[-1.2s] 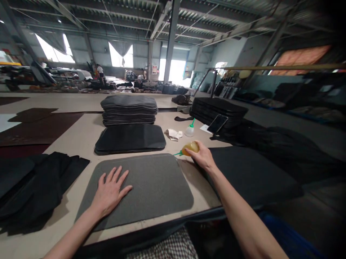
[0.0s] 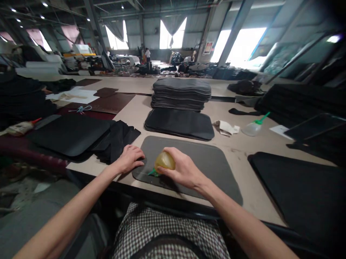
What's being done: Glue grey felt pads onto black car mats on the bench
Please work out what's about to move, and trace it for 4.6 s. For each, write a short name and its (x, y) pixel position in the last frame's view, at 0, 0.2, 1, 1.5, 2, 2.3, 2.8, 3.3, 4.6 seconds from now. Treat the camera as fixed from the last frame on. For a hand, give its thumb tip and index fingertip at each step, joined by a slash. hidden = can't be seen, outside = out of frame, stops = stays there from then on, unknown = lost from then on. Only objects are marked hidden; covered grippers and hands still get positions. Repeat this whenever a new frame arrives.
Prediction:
amber glue bottle with green nozzle: (164, 163) (186, 168) outside (257, 166) (159, 159) (155, 158) (162, 133) (184, 142) (336, 172)
left hand: (144, 164)/(145, 160) (145, 164)/(145, 160) (142, 164)/(141, 156) (134, 144)/(135, 140) (126, 153)/(128, 148) (125, 154)/(127, 150) (123, 159)/(126, 154) (131, 162)/(132, 157) (180, 171)/(180, 166)
right hand: (159, 168)/(161, 154) (180, 172)/(181, 157) (307, 207)/(304, 191) (239, 165)/(237, 159) (155, 161)/(161, 152) (154, 159)/(159, 152) (159, 133)/(167, 128) (187, 143)/(182, 138) (275, 168)/(276, 160)

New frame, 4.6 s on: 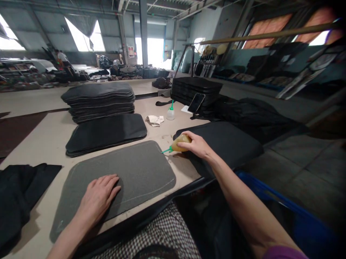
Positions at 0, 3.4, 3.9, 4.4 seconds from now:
amber glue bottle with green nozzle: (181, 143) (167, 133) stops
black fabric strip: hidden (98, 196) (100, 184) (140, 184)
left hand: (119, 187)/(120, 180) (55, 236)/(79, 207) (69, 176)/(80, 171) (116, 158)/(117, 163)

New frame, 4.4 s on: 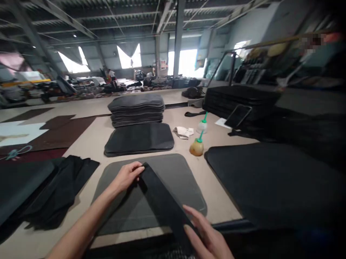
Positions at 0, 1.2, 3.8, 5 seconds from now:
black fabric strip: (164, 202) (169, 188) (167, 185) (167, 185)
black fabric strip: hidden hidden (47, 192) (122, 192)
left hand: (143, 167)/(142, 172) (162, 156)/(161, 155) (49, 215)/(66, 201) (127, 160)/(127, 158)

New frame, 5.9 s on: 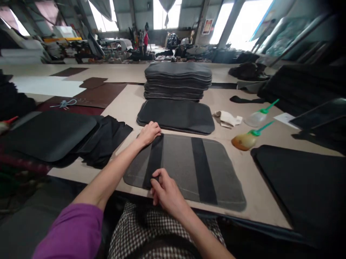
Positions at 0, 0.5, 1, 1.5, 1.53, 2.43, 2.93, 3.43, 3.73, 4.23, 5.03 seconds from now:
black fabric sheet with printed lettering: (305, 191) (305, 191) (305, 191) (305, 191) (305, 191) (305, 191) (305, 191) (305, 191) (305, 191) (313, 190) (325, 197)
left hand: (161, 134)/(160, 134) (160, 138)/(159, 138) (158, 138)/(160, 137) (155, 130)/(156, 128) (154, 128)/(155, 126) (135, 145)/(130, 139) unknown
right hand: (152, 179)/(153, 177) (151, 183)/(149, 183) (153, 186)/(151, 186) (147, 190)/(149, 192) (147, 190)/(149, 192) (242, 176)/(241, 168) (271, 175)/(266, 170) (282, 198)/(289, 187) (310, 214)/(297, 199) (314, 207)/(310, 203) (341, 198)/(332, 202)

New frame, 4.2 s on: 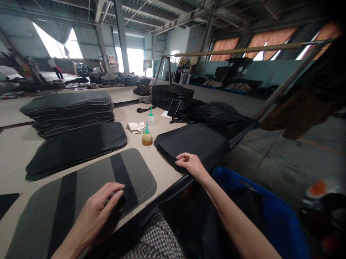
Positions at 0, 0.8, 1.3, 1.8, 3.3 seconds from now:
black fabric sheet with printed lettering: (192, 146) (194, 147) (170, 179) (170, 179) (102, 195)
left hand: (120, 194)/(124, 190) (131, 187)/(132, 179) (140, 177)/(139, 173) (134, 181)/(135, 174) unknown
right hand: (176, 161)/(177, 159) (169, 153)/(170, 156) (140, 206)/(138, 203) (202, 163)/(207, 161) (141, 165)/(141, 162)

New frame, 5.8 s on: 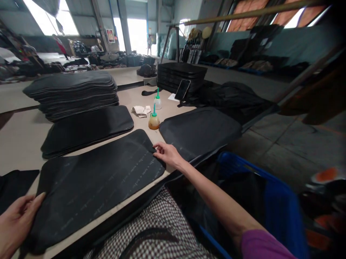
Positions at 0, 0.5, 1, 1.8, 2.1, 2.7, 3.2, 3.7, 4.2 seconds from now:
black fabric sheet with printed lettering: (100, 183) (112, 173) (114, 175) (116, 174) (114, 175) (108, 176) (108, 176) (108, 176) (112, 175)
right hand: (155, 154)/(154, 149) (154, 155)/(154, 150) (155, 155)/(157, 150) (155, 155)/(157, 148) (156, 157)/(151, 153) (129, 144)/(131, 133) (137, 148)/(142, 136) (150, 154)/(153, 143) (139, 140)/(140, 132)

